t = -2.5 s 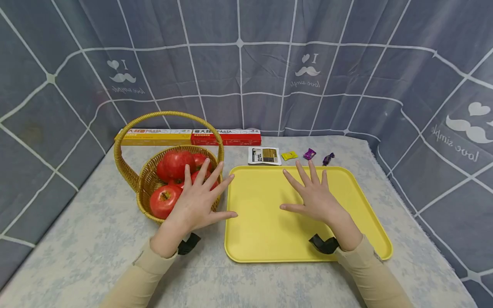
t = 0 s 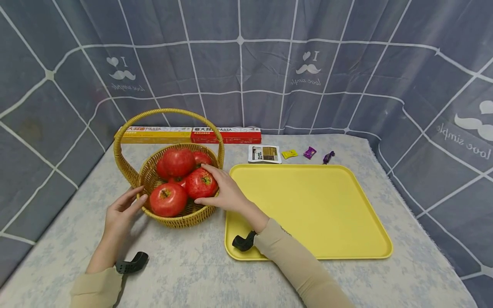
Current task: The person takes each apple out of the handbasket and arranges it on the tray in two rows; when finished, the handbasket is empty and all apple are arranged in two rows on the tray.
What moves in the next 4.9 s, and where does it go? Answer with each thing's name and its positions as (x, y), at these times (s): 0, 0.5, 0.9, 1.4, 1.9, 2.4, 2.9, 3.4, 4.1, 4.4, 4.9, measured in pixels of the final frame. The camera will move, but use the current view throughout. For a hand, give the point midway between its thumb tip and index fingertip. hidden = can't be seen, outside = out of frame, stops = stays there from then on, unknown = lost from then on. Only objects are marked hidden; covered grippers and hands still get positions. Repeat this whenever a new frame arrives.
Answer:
red apple: (201, 184) (203, 182) (218, 166) (248, 148) (246, 162) (245, 168) stops
right hand: (195, 182) (196, 181) (211, 166) (242, 145) (241, 159) (240, 166) (244, 145) (200, 165) (165, 193) (161, 201) (165, 201)

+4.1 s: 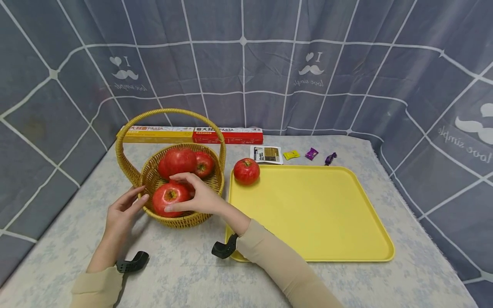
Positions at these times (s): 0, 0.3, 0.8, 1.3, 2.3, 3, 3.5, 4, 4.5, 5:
red apple: (171, 199) (171, 200) (175, 200) (228, 172) (290, 162) (295, 169) stops
right hand: (166, 193) (162, 201) (166, 201) (221, 173) (286, 158) (291, 163) (296, 142) (251, 141) (196, 160) (178, 156)

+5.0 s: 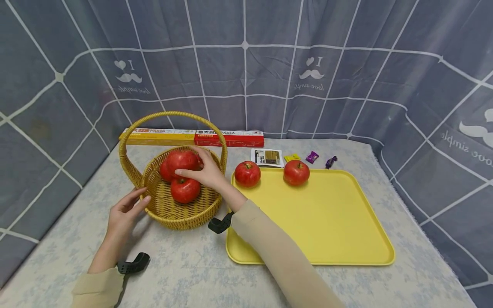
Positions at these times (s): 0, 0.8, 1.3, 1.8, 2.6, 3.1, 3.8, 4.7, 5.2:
red apple: (183, 163) (186, 166) (221, 165) (307, 145) (340, 160) (344, 169) (347, 174) stops
right hand: (180, 157) (181, 167) (220, 165) (303, 144) (338, 158) (342, 165) (355, 146) (237, 157) (188, 180)

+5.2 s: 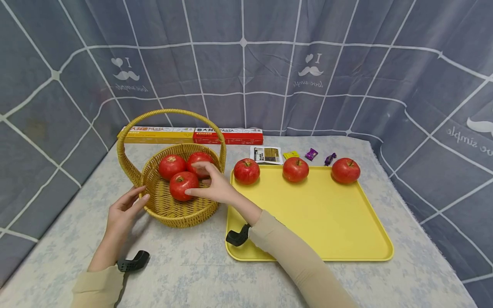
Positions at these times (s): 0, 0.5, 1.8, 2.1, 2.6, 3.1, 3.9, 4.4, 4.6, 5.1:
red apple: (184, 187) (184, 186) (205, 188) (230, 200) (241, 221) (242, 227) stops
red apple: (200, 163) (200, 163) (200, 163) (200, 163) (200, 163) (200, 163) (200, 163) (198, 166) (197, 165) (194, 171)
right hand: (187, 178) (175, 177) (199, 186) (225, 199) (235, 223) (235, 227) (175, 162) (182, 153) (183, 156) (182, 166)

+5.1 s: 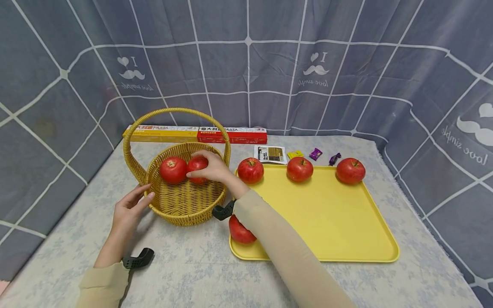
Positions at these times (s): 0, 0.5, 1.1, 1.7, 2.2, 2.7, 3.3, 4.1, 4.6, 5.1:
red apple: (199, 169) (187, 187) (182, 177) (257, 172) (303, 199) (309, 217) (308, 224) stops
right hand: (187, 165) (181, 184) (179, 170) (251, 159) (297, 187) (301, 207) (302, 203) (203, 133) (169, 143) (168, 157)

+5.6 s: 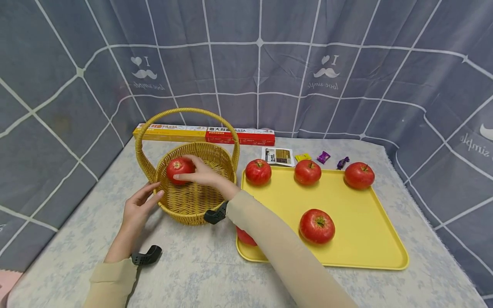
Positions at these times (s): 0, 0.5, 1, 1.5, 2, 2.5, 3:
red apple: (180, 171) (177, 179) (183, 199) (203, 180) (290, 171) (362, 200) (378, 227)
right hand: (176, 165) (175, 166) (171, 192) (191, 179) (281, 171) (354, 199) (370, 226)

